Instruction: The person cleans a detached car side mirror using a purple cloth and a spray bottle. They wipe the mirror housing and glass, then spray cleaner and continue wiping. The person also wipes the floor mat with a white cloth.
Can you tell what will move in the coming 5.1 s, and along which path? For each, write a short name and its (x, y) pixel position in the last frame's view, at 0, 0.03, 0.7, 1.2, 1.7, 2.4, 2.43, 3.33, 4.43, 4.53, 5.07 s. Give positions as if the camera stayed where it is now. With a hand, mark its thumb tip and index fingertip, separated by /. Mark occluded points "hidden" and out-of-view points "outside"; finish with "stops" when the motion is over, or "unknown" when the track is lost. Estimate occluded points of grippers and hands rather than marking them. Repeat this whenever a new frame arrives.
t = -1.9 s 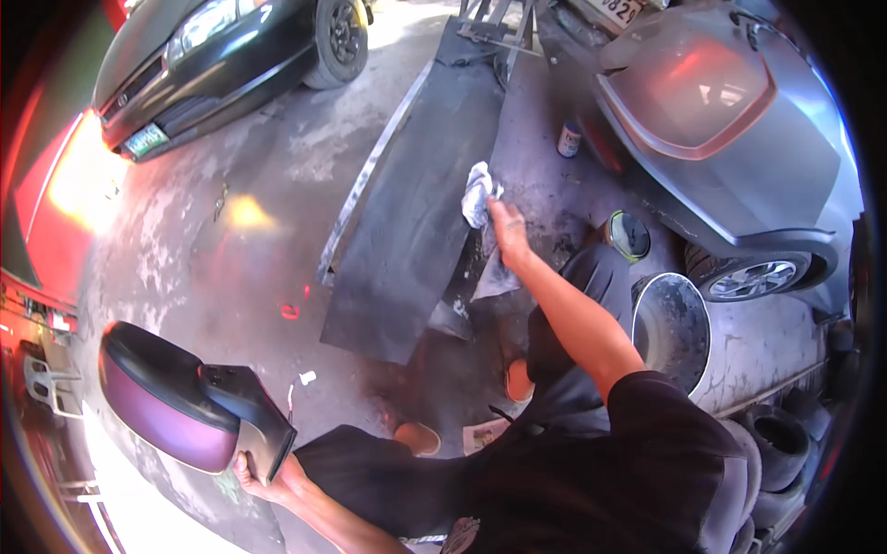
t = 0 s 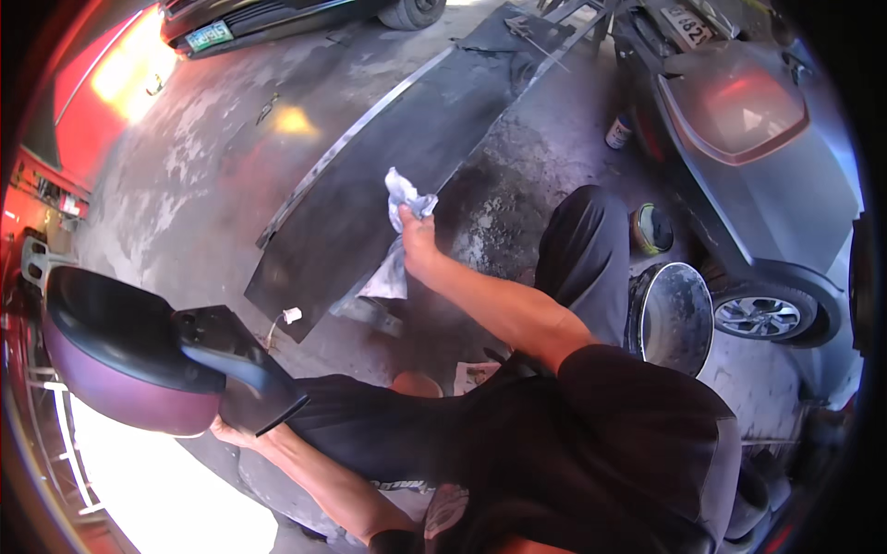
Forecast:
purple and black car side mirror: (152, 357) (152, 359) (155, 331) (166, 324) (291, 234) (320, 237) (319, 239) hidden (334, 208) stops
white cloth: (403, 224) (403, 225) (504, 71) (408, 134) (429, 134) (468, 107) (497, 110) (551, 116) (563, 189) (563, 190) (597, 184)
wide gray plastic trim piece: (517, 69) (517, 69) (517, 69) (517, 69) (517, 69) (517, 69) (517, 69) (525, 75) (532, 166) (530, 167) (501, 175)
narrow curved black trim piece: (481, 50) (481, 50) (481, 50) (481, 50) (481, 50) (481, 50) (481, 50) (482, 55) (537, 163) (536, 159) (522, 174)
left hand: (210, 400)/(200, 373) (209, 401)/(200, 370) (209, 381)/(207, 349) (212, 387)/(210, 353) (279, 298)/(280, 282) (273, 261)/(297, 278) (271, 262)/(295, 283) (460, 58)/(461, 41) (519, 171)/(526, 176) (514, 163)/(528, 172) (498, 185)/(492, 186)
right hand: (402, 203)/(413, 200) (399, 206)/(410, 204) (508, 82)/(515, 57) (433, 164)/(415, 147) (462, 148)/(441, 141) (461, 120)/(461, 115) (463, 114)/(467, 108) (535, 106)/(529, 88) (568, 180)/(557, 166) (563, 187)/(552, 173) (579, 156)/(567, 149)

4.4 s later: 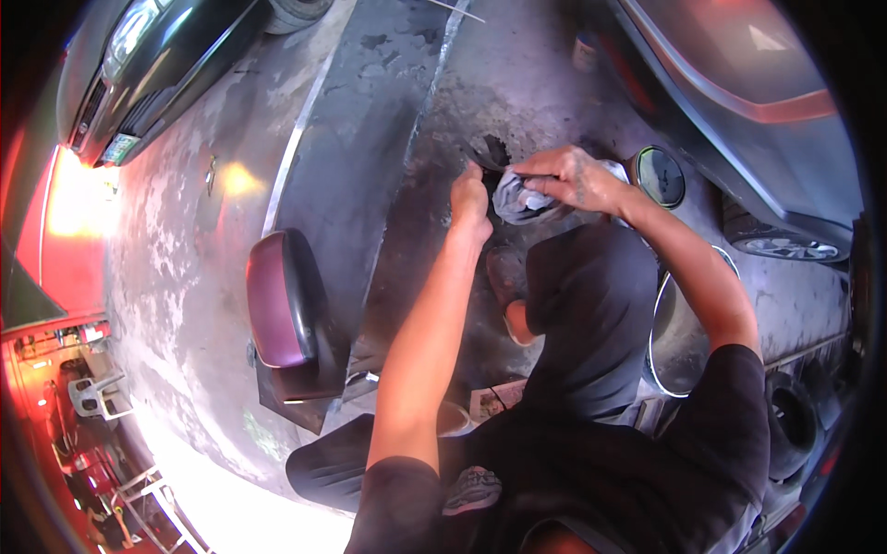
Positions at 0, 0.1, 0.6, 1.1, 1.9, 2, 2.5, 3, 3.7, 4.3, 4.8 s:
white cloth: (529, 194) (531, 194) (573, 177) (349, 130) (349, 70) (362, 61) (394, 39) (440, 22) (400, 108) (416, 62) (384, 32)
wide gray plastic trim piece: (485, 166) (483, 170) (447, 202) (360, 225) (359, 230) (358, 230) (352, 234) (352, 237) (348, 236) (347, 239) (352, 244)
narrow curved black trim piece: (495, 147) (491, 147) (473, 189) (398, 204) (402, 197) (403, 197) (398, 204) (398, 203) (395, 203) (398, 201) (406, 199)
left hand: (477, 166)/(488, 165) (466, 162)/(487, 163) (449, 215)/(444, 212) (372, 238)/(376, 233) (382, 251)/(383, 243) (382, 251)/(383, 245) (379, 255)/(380, 249) (377, 261)/(376, 254) (374, 258)/(375, 246) (377, 259)/(378, 254) (379, 266)/(379, 262)
right hand: (532, 182)/(515, 164) (529, 191)/(510, 174) (538, 148)/(521, 136) (366, 147)/(344, 136) (364, 67)/(348, 58) (355, 46)/(342, 29) (391, 40)/(389, 25) (426, 14)/(428, 5) (404, 65)/(398, 60) (408, 50)/(391, 32) (379, 39)/(370, 29)

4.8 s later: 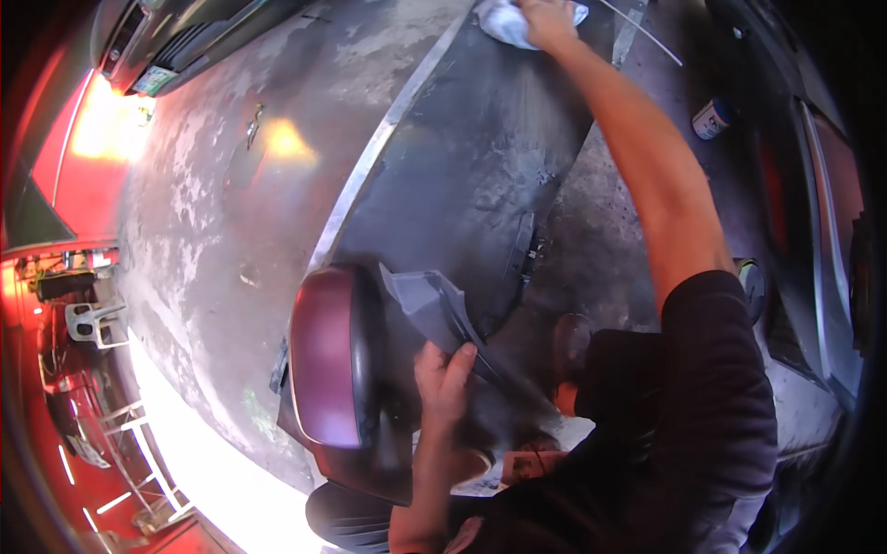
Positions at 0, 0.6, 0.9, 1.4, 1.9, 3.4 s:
white cloth: (518, 21) (454, 170) (538, 20) outside (572, 35) (432, 190)
wide gray plastic trim piece: (441, 316) (439, 317) (436, 321) (434, 339) (418, 332) (400, 328)
narrow curved black trim piece: (518, 270) (517, 273) (517, 277) (514, 296) (500, 281) (472, 272)
left hand: (465, 344)/(463, 334) (466, 344)/(466, 339) (464, 345)/(464, 331) (466, 362)/(461, 343) (455, 355)/(449, 332) (442, 355)/(442, 329)
right hand: (510, 26)/(500, 10) (450, 145)/(432, 134) (528, 20)/outside outside (575, 41)/(558, 24) (438, 158)/(419, 149)

